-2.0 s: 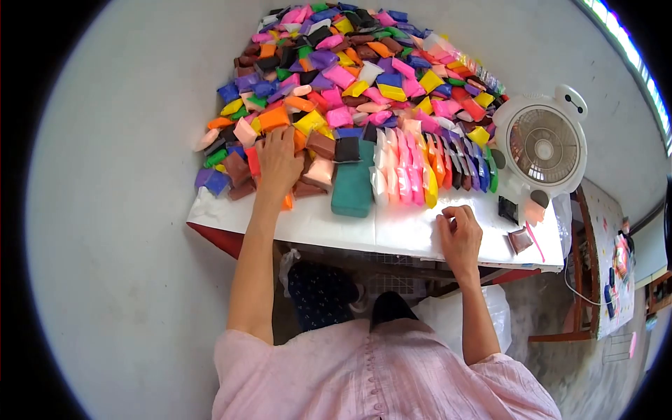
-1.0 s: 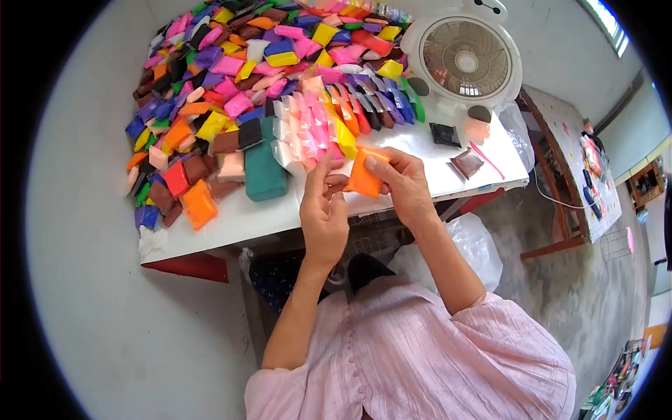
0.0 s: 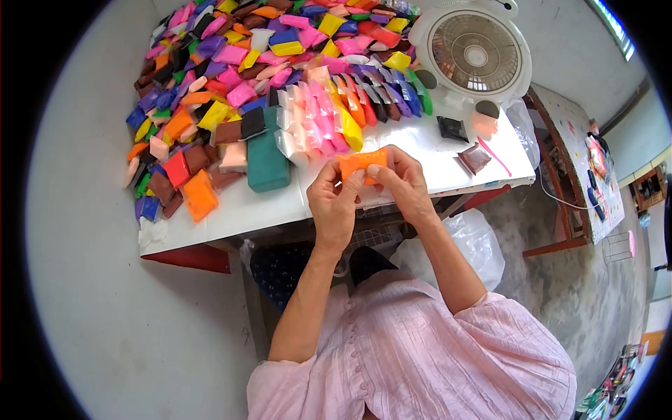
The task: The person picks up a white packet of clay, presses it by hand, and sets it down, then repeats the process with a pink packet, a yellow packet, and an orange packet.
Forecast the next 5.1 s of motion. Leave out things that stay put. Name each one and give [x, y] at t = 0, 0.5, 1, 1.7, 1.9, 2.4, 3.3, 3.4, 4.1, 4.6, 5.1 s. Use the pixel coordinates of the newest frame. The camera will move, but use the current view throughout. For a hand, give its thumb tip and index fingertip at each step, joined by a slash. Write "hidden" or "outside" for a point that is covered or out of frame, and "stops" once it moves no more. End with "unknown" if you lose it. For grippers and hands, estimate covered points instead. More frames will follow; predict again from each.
orange clay packet: [363, 166] [370, 166] [367, 170] [368, 168] [366, 171] [368, 177] [369, 180] [368, 180] [366, 176] [372, 178] [376, 179]
right hand: [369, 168]/[383, 175] [375, 163]/[375, 164] [370, 172]/[371, 167] [370, 172]/[374, 166] [366, 174]/[369, 167] [371, 177]/[376, 174] [374, 173]/[383, 177] [374, 173]/[381, 176] [370, 172]/[376, 172] [371, 171]/[376, 172] [380, 160]/[382, 171]

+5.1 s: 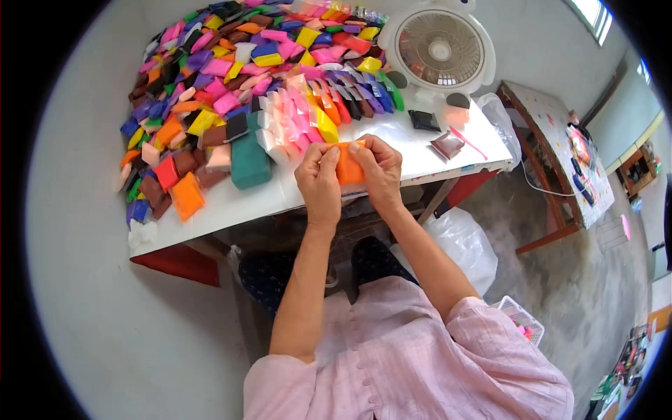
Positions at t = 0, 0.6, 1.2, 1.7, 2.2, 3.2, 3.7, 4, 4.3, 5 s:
orange clay packet: [349, 163] [341, 147] [342, 152] [345, 153] [344, 158] stops
right hand: [351, 145]/[354, 156] [349, 154]/[351, 160] [343, 160]/[352, 165] [345, 157]/[349, 163] [347, 160]/[349, 162] [353, 157]/[350, 161] [350, 157]/[348, 160] [339, 162]/[343, 159] [342, 161]/[345, 162] [348, 159]/[345, 159]

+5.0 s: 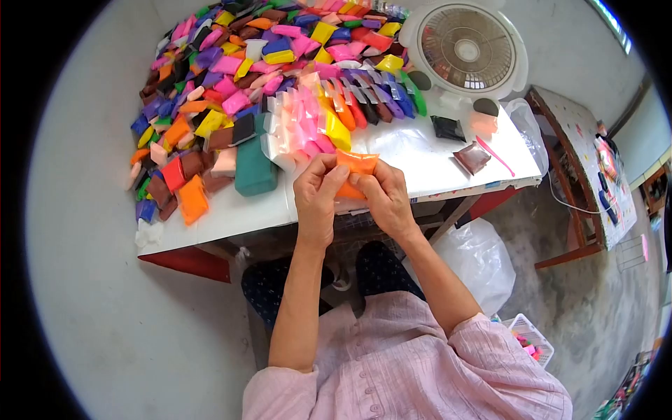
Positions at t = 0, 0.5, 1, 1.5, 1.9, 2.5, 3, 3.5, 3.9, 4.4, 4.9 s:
orange clay packet: [355, 172] [356, 169] [354, 172] [352, 173] [353, 176] [351, 173] [341, 168] [345, 174] [343, 166] [360, 165] [375, 179]
left hand: [341, 162]/[348, 160] [347, 163]/[348, 166] [347, 161]/[351, 164] [342, 164]/[347, 165] [344, 162]/[349, 168] [350, 157]/[350, 153] [321, 149]/[327, 150] [324, 155]/[339, 154] [320, 153]/[337, 150] [336, 161]/[345, 152] [357, 193]/[357, 183]
right hand: [357, 174]/[354, 172] [363, 167]/[363, 173] [363, 169]/[362, 174] [364, 166]/[365, 177] [360, 166]/[361, 173] [347, 179]/[354, 177] [360, 162]/[361, 176] [353, 162]/[363, 180] [348, 158]/[362, 169] [362, 136]/[358, 153] [376, 143]/[380, 145]

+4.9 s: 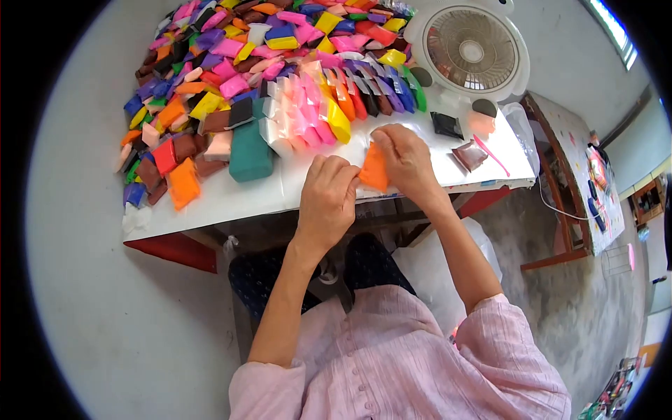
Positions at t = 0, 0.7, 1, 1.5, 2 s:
orange clay packet: [375, 169] [378, 163] [381, 167] [389, 132] [349, 115]
left hand: [357, 183]/[357, 172] [362, 186]/[361, 179] [366, 188]/[367, 180] [356, 173]/[353, 158] [342, 170]/[340, 165]
right hand: [378, 133]/[382, 136] [390, 184]/[400, 182] [393, 189]/[401, 188] [387, 144]/[392, 153] [353, 136]/[367, 128]

